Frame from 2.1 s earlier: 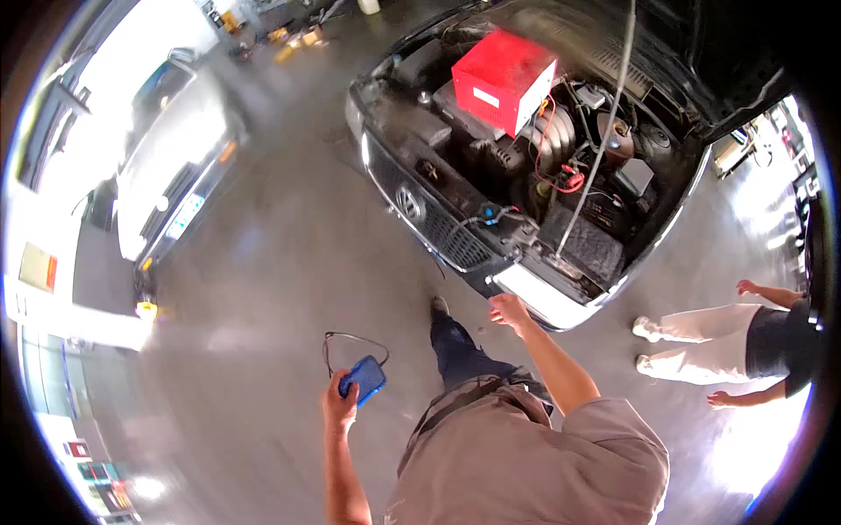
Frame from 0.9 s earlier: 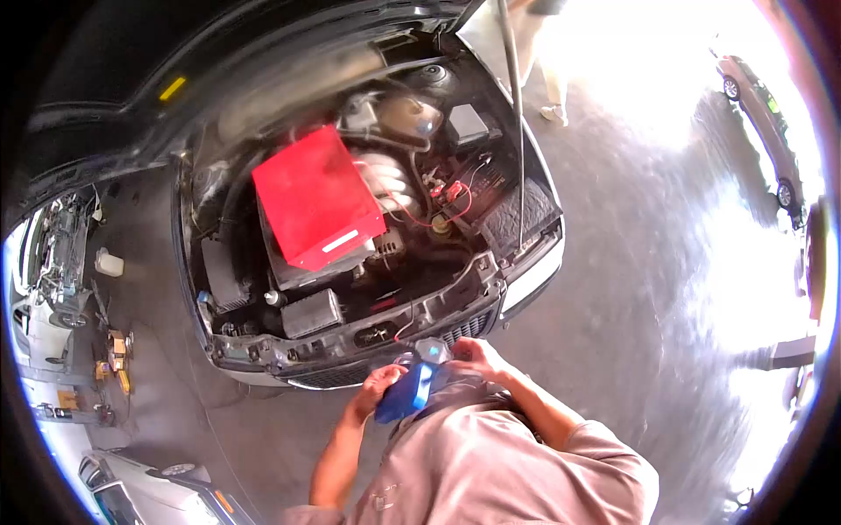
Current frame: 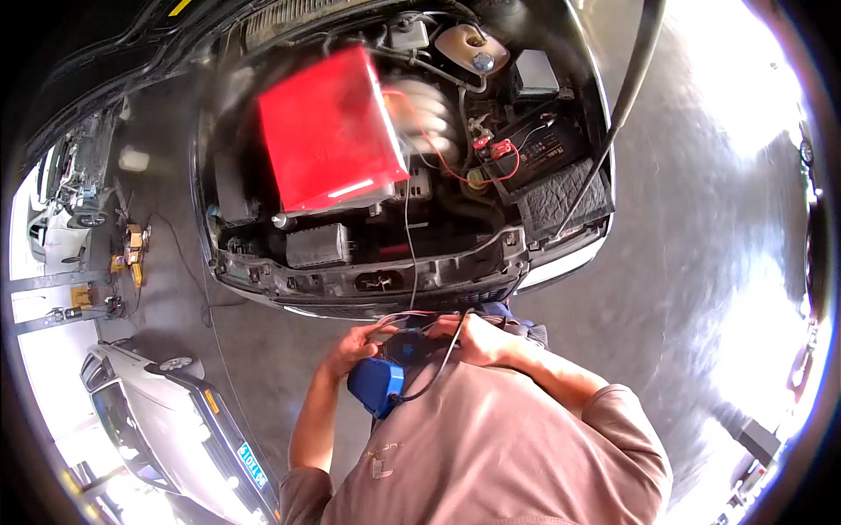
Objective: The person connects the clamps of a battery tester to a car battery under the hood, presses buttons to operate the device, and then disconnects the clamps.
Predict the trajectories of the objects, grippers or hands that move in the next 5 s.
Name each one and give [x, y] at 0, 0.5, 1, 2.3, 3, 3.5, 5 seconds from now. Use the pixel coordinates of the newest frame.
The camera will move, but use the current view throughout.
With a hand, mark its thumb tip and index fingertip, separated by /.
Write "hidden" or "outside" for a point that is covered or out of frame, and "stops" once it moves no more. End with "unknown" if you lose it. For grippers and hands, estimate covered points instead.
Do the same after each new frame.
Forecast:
blue handheld battery tester: [376, 386] [378, 378] [378, 393] [382, 402] [351, 370] [439, 373] [423, 399]
small black device with blue cap: [409, 349] [395, 340] [394, 350] [396, 356] [448, 271] [454, 274] [457, 283]
left hand: [379, 346]/[393, 328] [382, 343]/[363, 355] [378, 364]/[364, 378] [377, 366]/[370, 385] [337, 334]/[351, 349] [428, 346]/[415, 358] [402, 393]/[416, 392]
right hand: [438, 358]/[431, 334] [395, 350]/[416, 336] [401, 362]/[422, 347] [434, 361]/[428, 335] [464, 276]/[464, 251] [507, 265]/[503, 259] [472, 301]/[472, 289]

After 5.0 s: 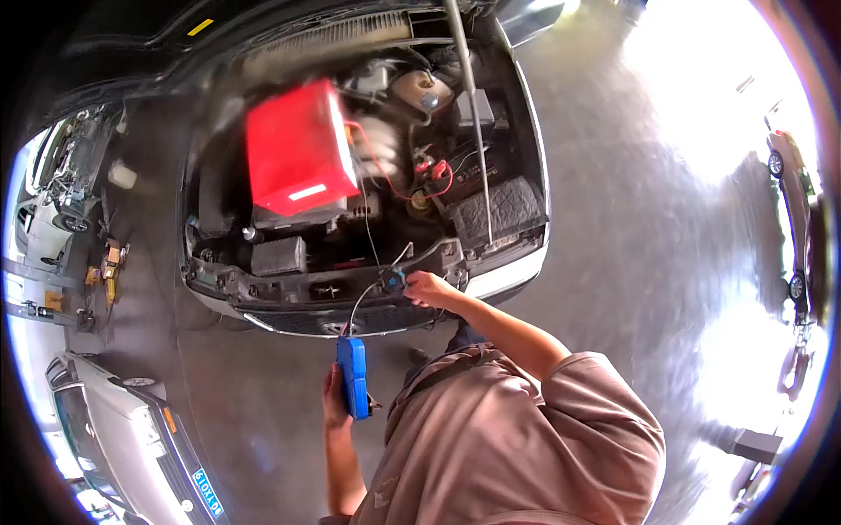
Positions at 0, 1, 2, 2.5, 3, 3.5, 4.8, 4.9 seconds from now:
blue handheld battery tester: [352, 377] [448, 305] [449, 293] [443, 297] [447, 295] [435, 298] [316, 402] [321, 389]
large red charger clamp: hidden [441, 150] [494, 137] [494, 137] [494, 137] [478, 151] [433, 114] [432, 131]
large black charger clamp: [481, 151] [481, 151] [481, 140] [493, 156] [491, 158] [465, 161] [440, 81] [428, 104]
left hand: [332, 367]/[346, 369] [429, 292]/[432, 305] [431, 282]/[433, 295] [425, 285]/[426, 297] [428, 284]/[429, 297] [415, 288]/[414, 300] [289, 405]/[285, 391] [300, 385]/[298, 377]
right hand: [404, 292]/[406, 285] [440, 177]/[434, 171] [477, 139]/[481, 149] [488, 149]/[492, 159] [483, 149]/[488, 161] [465, 176]/[470, 165] [446, 90]/[442, 92] [435, 112]/[433, 115]

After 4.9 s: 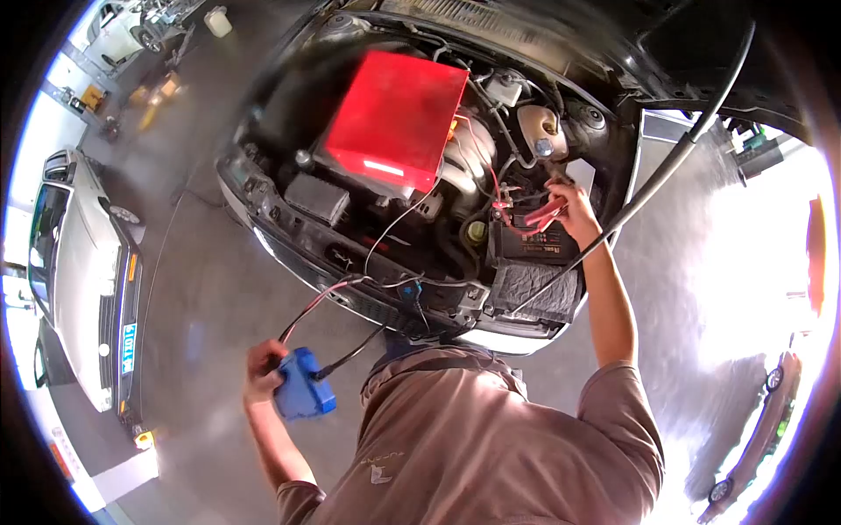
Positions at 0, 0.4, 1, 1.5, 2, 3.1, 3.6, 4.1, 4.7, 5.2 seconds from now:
blue handheld battery tester: [302, 385] [383, 364] [385, 371] [392, 376] [394, 375] [402, 372] [401, 364] [429, 361] [370, 364] [365, 371]
large red charger clamp: [545, 214] [531, 223] [534, 258] stops
large black charger clamp: [556, 179] [549, 195] [560, 233] stops
left hand: [285, 374]/[285, 358] [374, 348]/[369, 344] [382, 359]/[371, 355] [391, 365]/[382, 356] [392, 369]/[383, 357] [401, 351]/[390, 343] [407, 357]/[395, 336] [422, 366]/[437, 334] [375, 358]/[371, 327] [368, 364]/[363, 335]
right hand: [555, 185]/[550, 184] [542, 199]/[541, 204] [566, 257]/[566, 259] [450, 296]/[446, 278] [417, 333]/[424, 338] [411, 324]/[393, 310] [413, 339]/[409, 324] [423, 321]/[411, 312] [554, 212]/[547, 207] [523, 235]/[546, 224]

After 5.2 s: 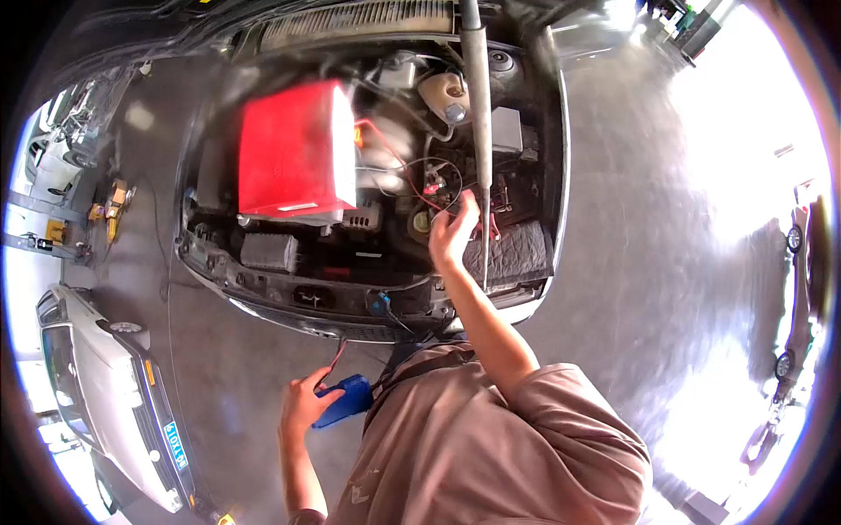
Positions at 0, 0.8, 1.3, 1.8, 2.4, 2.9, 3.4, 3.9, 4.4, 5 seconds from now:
blue handheld battery tester: [342, 400] [302, 349] [280, 365] [324, 389] [356, 403] [439, 391] [526, 326] [526, 309] [522, 301] [515, 297]
red tester clamp: hidden [363, 377] [363, 373] [392, 333] [591, 286] [649, 199] [525, 161] [462, 189] [449, 189] [435, 190]
black tester clamp: hidden [366, 383] [363, 379] [397, 327] [604, 276] [656, 189] [516, 151] [456, 186] [445, 180] hidden
left hand: [342, 393]/[328, 368] [305, 341]/[326, 335] [291, 342]/[302, 364] [323, 375]/[352, 389] [341, 418]/[371, 400] [425, 393]/[454, 384] [540, 327]/[542, 338] [519, 298]/[533, 319] [513, 288]/[527, 310] [508, 288]/[523, 306]
right hand: [449, 214]/[467, 193] [438, 300]/[436, 280] [377, 385]/[363, 373] [400, 334]/[380, 328] [616, 264]/[578, 258] [666, 188]/[653, 191] [524, 140]/[507, 149] [457, 196]/[461, 189] [460, 193]/[454, 190] [448, 197]/[439, 191]

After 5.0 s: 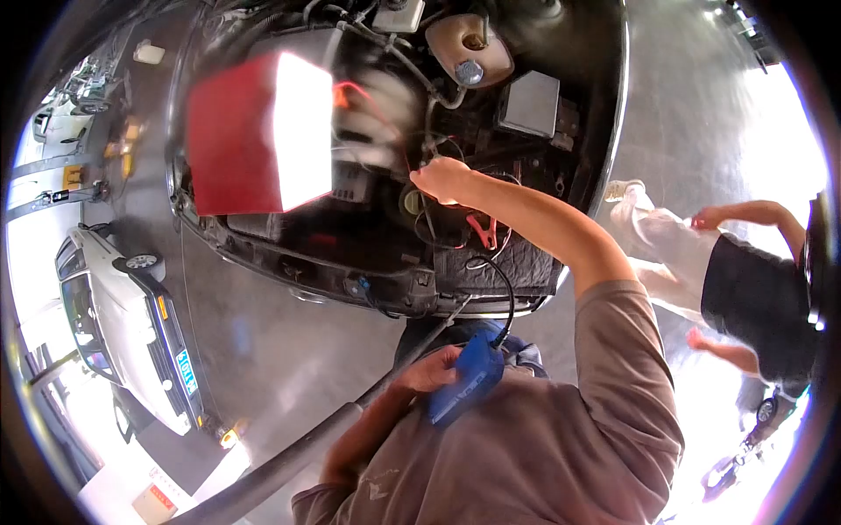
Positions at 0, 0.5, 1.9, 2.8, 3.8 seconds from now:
red tester clamp: [423, 182] [415, 198] [444, 181] [426, 187] [448, 188]
black tester clamp: hidden hidden [443, 169] hidden [564, 187]
right hand: [440, 191]/[430, 181] [427, 203]/[418, 193] [462, 189]/[460, 184] [443, 200]/[438, 195] [558, 167]/[558, 163]

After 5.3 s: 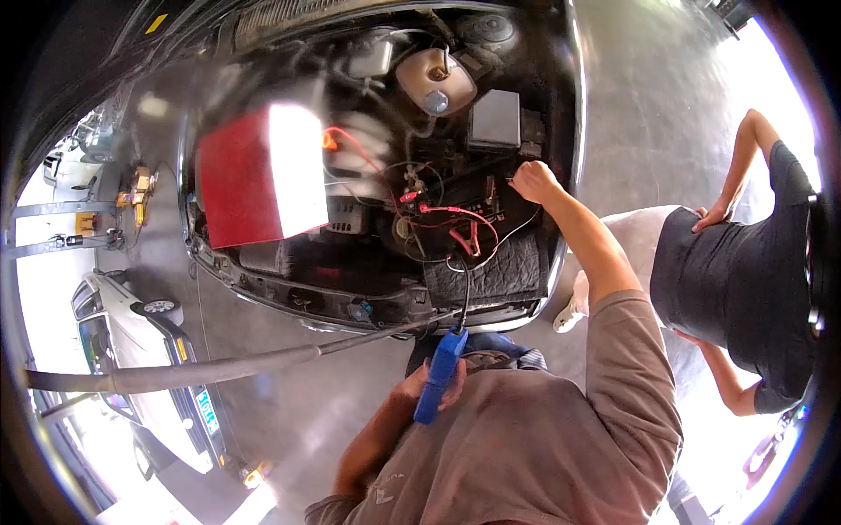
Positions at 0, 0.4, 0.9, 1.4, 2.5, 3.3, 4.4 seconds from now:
blue handheld battery tester: [440, 375] [424, 367] [430, 359] [432, 364] [432, 398] [486, 377] [492, 350]
black tester clamp: [516, 176] [516, 176] [514, 180] [531, 191] stops
left hand: [418, 365]/[463, 383] [421, 359]/[443, 381] [420, 357]/[445, 380] [425, 363]/[454, 391] [422, 408]/[423, 389] [487, 403]/[482, 367] [494, 376]/[487, 343]
right hand: [511, 187]/[527, 183] [514, 184]/[526, 184] [506, 182]/[520, 175] [534, 244]/[541, 236] [438, 424]/[453, 382] [493, 405]/[499, 361] [502, 379]/[508, 335]

